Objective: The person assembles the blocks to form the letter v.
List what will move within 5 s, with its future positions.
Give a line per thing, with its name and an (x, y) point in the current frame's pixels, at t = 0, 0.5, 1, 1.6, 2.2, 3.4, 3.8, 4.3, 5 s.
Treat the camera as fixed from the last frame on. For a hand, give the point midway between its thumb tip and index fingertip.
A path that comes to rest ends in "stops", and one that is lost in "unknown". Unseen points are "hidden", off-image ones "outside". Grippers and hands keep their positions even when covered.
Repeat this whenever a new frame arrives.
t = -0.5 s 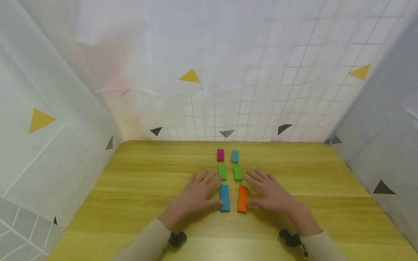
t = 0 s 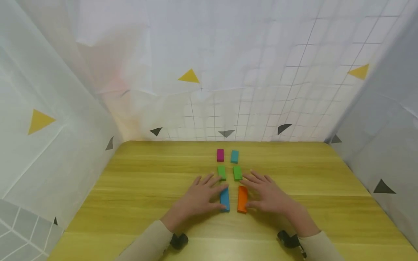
left hand: (232, 195) (232, 198) (232, 199) (231, 203) stops
right hand: (246, 193) (245, 197) (245, 201) (246, 201) (245, 201) (244, 199) (242, 201) stops

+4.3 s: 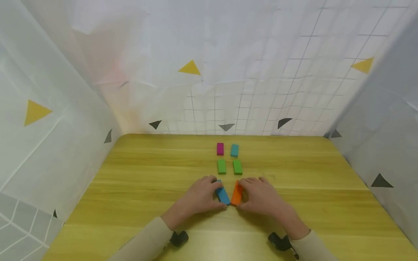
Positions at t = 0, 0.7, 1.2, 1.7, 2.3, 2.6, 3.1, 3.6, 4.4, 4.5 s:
left hand: (229, 198) (229, 197) (229, 197) (230, 196) (229, 193) (230, 193) (236, 204) (240, 210) stops
right hand: (241, 196) (241, 197) (242, 197) (241, 198) (242, 191) (242, 187) (244, 183) (247, 179) (248, 173) (248, 172)

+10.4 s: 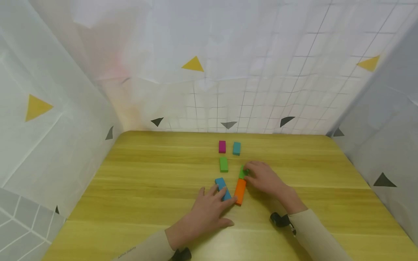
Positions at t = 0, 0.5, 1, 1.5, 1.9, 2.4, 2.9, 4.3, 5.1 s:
right hand: (248, 175) (248, 175) (249, 174) (249, 173) (249, 167) (249, 159) (249, 155) (242, 148) (241, 150)

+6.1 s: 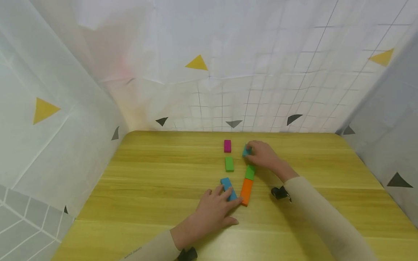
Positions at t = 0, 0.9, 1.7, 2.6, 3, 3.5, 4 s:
small teal block: (247, 152) (252, 156) stops
right hand: (251, 153) (256, 158) (258, 160) stops

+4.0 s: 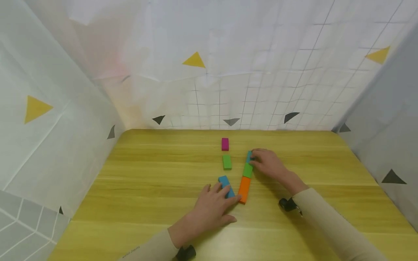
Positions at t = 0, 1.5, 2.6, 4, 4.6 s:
left hand: (244, 208) (237, 183) (234, 164) (234, 165) (230, 166)

